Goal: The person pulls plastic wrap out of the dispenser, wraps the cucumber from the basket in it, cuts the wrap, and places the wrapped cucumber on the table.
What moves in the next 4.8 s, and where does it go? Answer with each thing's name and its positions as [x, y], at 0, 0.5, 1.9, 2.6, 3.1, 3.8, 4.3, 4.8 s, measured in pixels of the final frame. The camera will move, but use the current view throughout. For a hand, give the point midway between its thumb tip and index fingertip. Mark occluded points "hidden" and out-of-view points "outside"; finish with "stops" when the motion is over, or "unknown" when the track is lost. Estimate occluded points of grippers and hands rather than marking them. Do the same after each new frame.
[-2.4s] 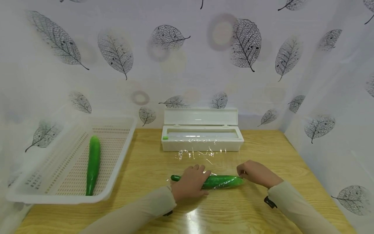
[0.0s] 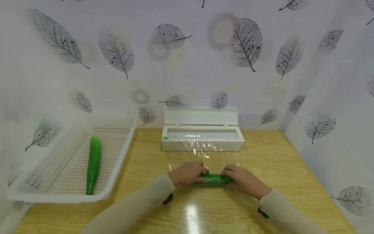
left hand: [208, 179] [195, 181] [188, 181] [190, 175] [191, 170] [202, 175] [202, 173] [200, 169]
right hand: [223, 182] [223, 181] [223, 181] [223, 181] [224, 179] [222, 177] [212, 181] [216, 179]

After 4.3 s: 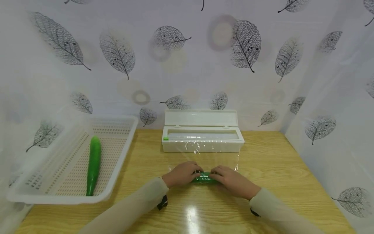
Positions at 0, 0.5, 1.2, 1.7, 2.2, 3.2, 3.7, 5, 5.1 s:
green cucumber: [205, 177] [205, 178] [206, 178] [206, 176] [206, 175] [206, 172] [206, 171] [206, 168] [206, 168]
right hand: [212, 182] [216, 180] [216, 178] [219, 177] [217, 176] [217, 172] stops

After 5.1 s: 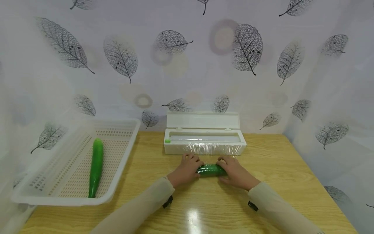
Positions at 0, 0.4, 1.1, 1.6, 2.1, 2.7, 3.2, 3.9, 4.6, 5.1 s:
green cucumber: [208, 170] [209, 169] [207, 168] [207, 165] [207, 163] [208, 163] [207, 161] [207, 161] [208, 159] [207, 158]
left hand: [202, 171] [202, 169] [199, 170] [199, 168] [198, 165] [194, 164] [191, 162] stops
right hand: [217, 172] [217, 169] [218, 170] [218, 169] [218, 167] [218, 166] [217, 164] [219, 163] [222, 162] [231, 159]

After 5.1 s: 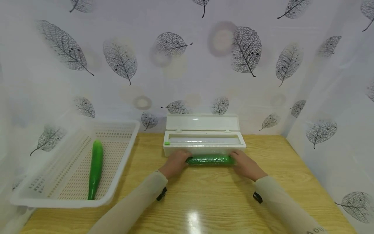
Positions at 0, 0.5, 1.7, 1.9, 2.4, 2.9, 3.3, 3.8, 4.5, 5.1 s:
small green slide cutter: [167, 143] [167, 143] [167, 143] [167, 143] [167, 143] [170, 143] [191, 143] [196, 143] [197, 143] [203, 143]
left hand: [190, 161] [191, 162] [171, 144] [173, 145] [170, 144] [171, 145] [172, 146] [166, 143] [178, 146] [178, 146]
right hand: [231, 161] [236, 161] [185, 144] [172, 145] [166, 145] [169, 144] [189, 144] [196, 145] [196, 145] [203, 144]

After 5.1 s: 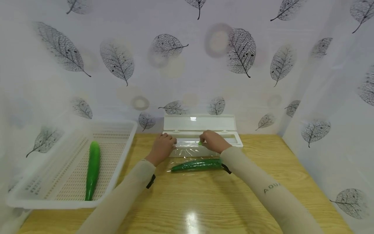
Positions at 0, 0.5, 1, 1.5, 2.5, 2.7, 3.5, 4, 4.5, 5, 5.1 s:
green cucumber: [202, 164] [202, 164] [202, 164] [202, 164] [202, 164] [202, 164] [205, 164] [204, 167] [203, 175] stops
clear plastic wrap sheet: [202, 158] [202, 158] [202, 158] [202, 158] [202, 158] [202, 158] [205, 158] [206, 161] [205, 167] stops
small green slide cutter: [200, 143] [202, 144] [231, 143] [234, 143] [238, 143] stops
left hand: [175, 146] [175, 146] [175, 146] [175, 146] [175, 146] [175, 143] [198, 161] [196, 165] [194, 176] stops
right hand: [200, 144] [202, 145] [230, 146] [234, 145] [238, 145] [238, 144] [214, 165] [214, 169] [213, 177] stops

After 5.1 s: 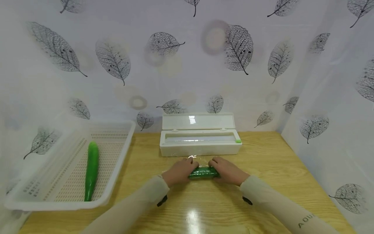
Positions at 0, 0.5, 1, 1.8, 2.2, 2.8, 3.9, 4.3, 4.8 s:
right hand: [211, 174] [212, 177] [211, 177] [228, 176] stops

